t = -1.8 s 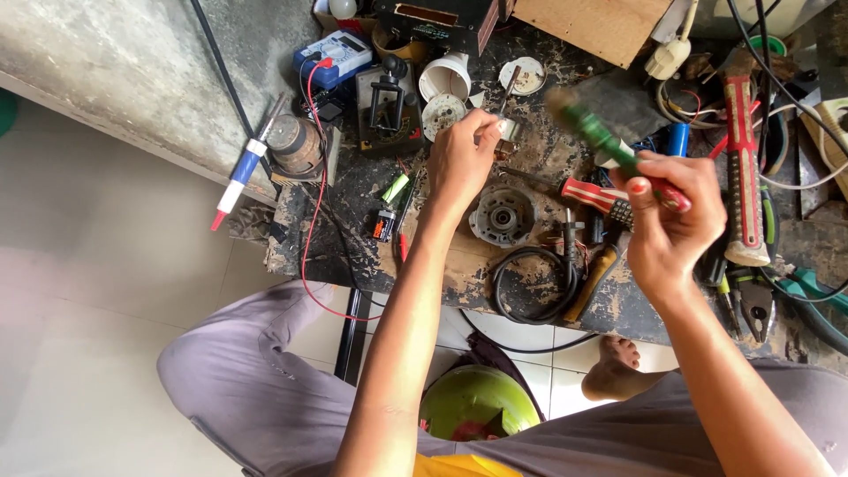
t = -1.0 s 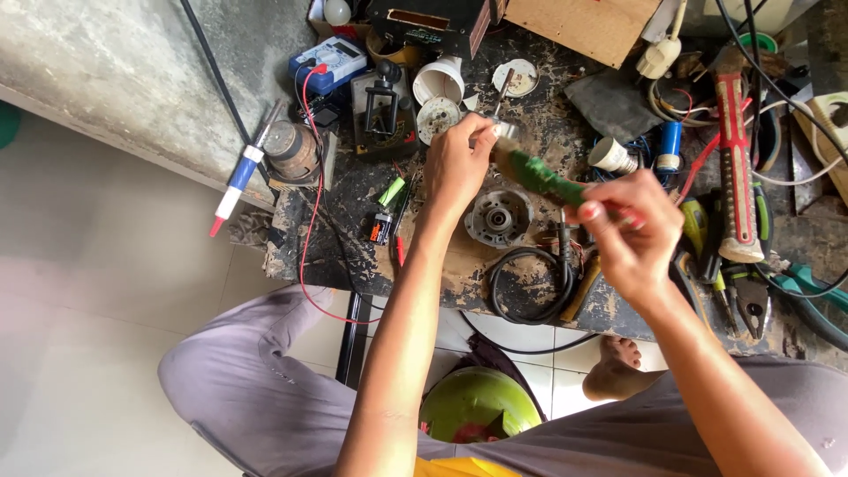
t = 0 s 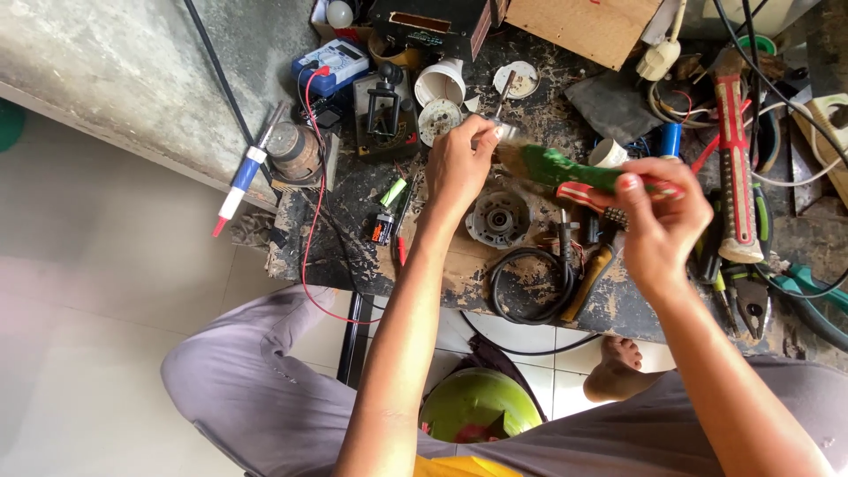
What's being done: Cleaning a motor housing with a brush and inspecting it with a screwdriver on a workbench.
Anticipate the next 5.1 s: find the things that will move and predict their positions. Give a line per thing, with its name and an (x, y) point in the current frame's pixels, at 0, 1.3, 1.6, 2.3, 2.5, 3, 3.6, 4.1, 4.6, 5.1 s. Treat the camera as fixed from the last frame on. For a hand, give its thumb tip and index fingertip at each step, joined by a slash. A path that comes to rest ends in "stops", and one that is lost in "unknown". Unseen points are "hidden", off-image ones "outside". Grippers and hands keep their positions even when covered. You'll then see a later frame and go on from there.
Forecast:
green and red paintbrush: (583, 174) (580, 186) (578, 194) (570, 184) (576, 185) (569, 186) (592, 169) (580, 172) (568, 175) (581, 177)
right hand: (624, 177)/(631, 168) (616, 198)/(622, 184) (599, 199)/(606, 190) (590, 207)/(597, 193) (602, 200)/(610, 191) (592, 201)/(600, 187) (616, 191)/(630, 179) (598, 184)/(605, 177) (582, 200)/(589, 187) (607, 194)/(614, 182)

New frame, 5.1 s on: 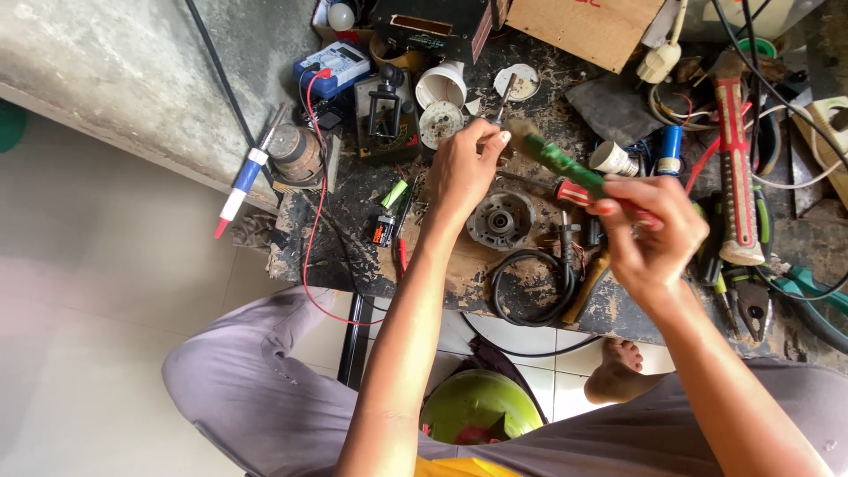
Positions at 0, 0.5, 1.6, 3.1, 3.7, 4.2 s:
right hand: (606, 192)/(613, 180) (606, 194)/(620, 180) (593, 196)/(599, 186) (596, 209)/(609, 196) (581, 203)/(588, 191) (583, 201)/(589, 188)

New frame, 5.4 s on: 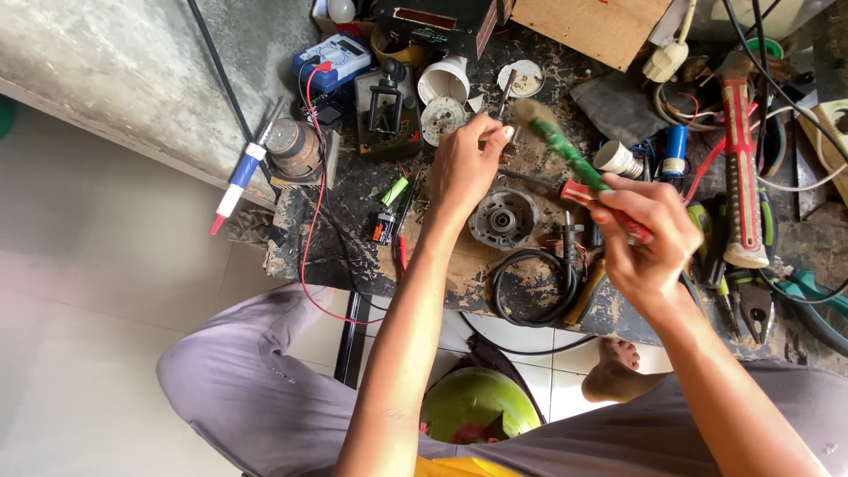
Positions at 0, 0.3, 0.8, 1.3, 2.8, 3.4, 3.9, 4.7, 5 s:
green and red paintbrush: (580, 167) (587, 174) (576, 179) (633, 149) (721, 116) stops
small electric motor with shaft: (500, 131) (500, 131) (499, 132) (502, 140) (545, 96) stops
left hand: (505, 129)/(500, 134) (503, 130)/(500, 135) (503, 131)/(499, 137) (494, 137)/(495, 134) (375, 250)/(379, 233) (441, 211)/(451, 193) (438, 177)/(435, 144) (469, 185)/(473, 137) (513, 193)/(528, 144)
right hand: (592, 205)/(608, 193) (600, 204)/(616, 194) (587, 211)/(602, 198) (640, 176)/(653, 161) (583, 191)/(607, 191) (578, 195)/(585, 178) (598, 179)/(603, 179) (660, 115)/(661, 101) (624, 137)/(625, 127)

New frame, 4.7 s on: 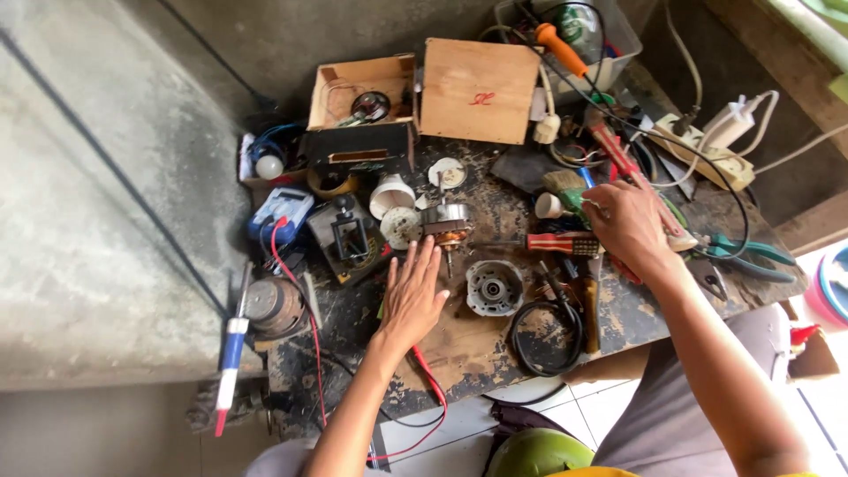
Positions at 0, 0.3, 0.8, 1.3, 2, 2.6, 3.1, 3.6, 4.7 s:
red and white screwdriver: (538, 242) (538, 242) (538, 242) (538, 242) (538, 242) (566, 250) (575, 265) (542, 250) (507, 265)
left hand: (443, 292)/(437, 249) (485, 291)/(488, 247) (488, 282)/(492, 261) (474, 273)/(477, 260) (470, 281)/(478, 268) (468, 276)/(472, 275) (469, 274)/(478, 270) (471, 274)/(476, 267) (473, 267)/(483, 243)
right hand: (587, 209)/(584, 198) (566, 231)/(564, 224) (553, 261)/(549, 254) (622, 270)/(618, 263) (755, 279)/(753, 270) (630, 257)/(633, 227) (701, 249)/(689, 236) (659, 236)/(656, 232) (648, 250)/(664, 243)

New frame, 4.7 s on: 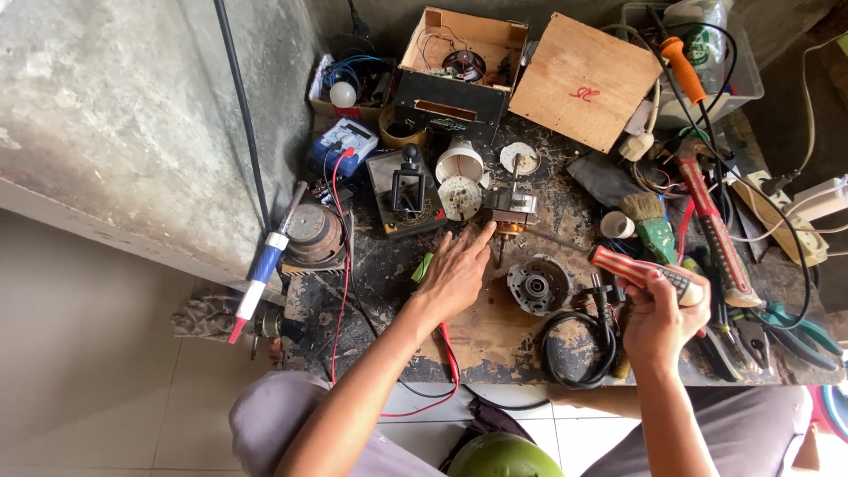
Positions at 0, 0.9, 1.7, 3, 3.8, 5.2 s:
red and white screwdriver: (604, 258) (584, 254) (552, 270) (512, 272) (544, 273) (543, 279)
small electric motor with shaft: (511, 209) (514, 207) (505, 212) (478, 216) stops
left hand: (473, 265)/(487, 243) (460, 263)/(498, 215) (502, 239)/(501, 186) (440, 238)/(442, 242) (438, 237)/(441, 241) (441, 228)/(445, 237)
right hand: (658, 278)/(674, 274) (598, 285)/(646, 274) (588, 299)/(624, 284) (536, 307)/(539, 273) (571, 308)/(575, 276) (574, 315)/(581, 281)

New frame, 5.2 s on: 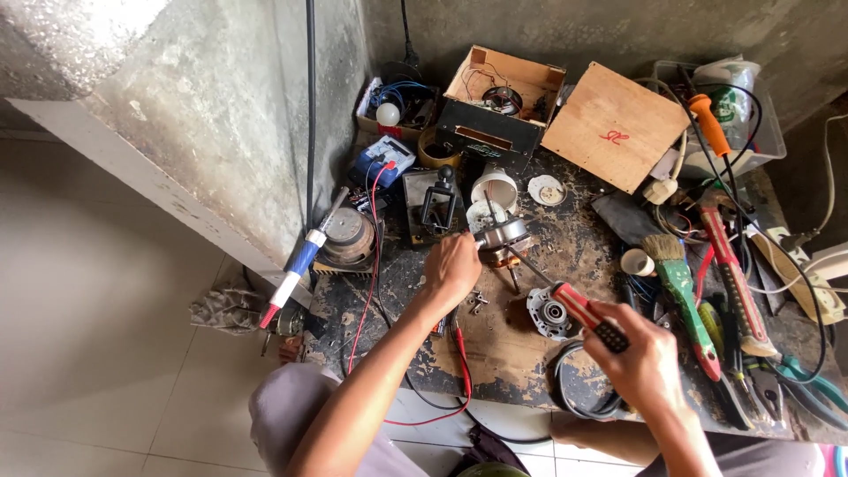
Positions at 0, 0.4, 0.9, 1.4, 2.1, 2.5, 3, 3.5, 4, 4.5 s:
red and white screwdriver: (564, 294) (569, 294) (565, 294) (579, 297) (564, 288) (576, 292) (566, 276) (561, 280) (556, 281) (565, 284)
right hand: (589, 335)/(598, 303) (594, 336)/(603, 295) (587, 335)/(597, 302) (601, 337)/(613, 301) (583, 323)/(595, 291) (594, 330)/(604, 299) (584, 309)/(618, 264) (572, 308)/(591, 284) (564, 314)/(583, 287) (578, 322)/(601, 301)

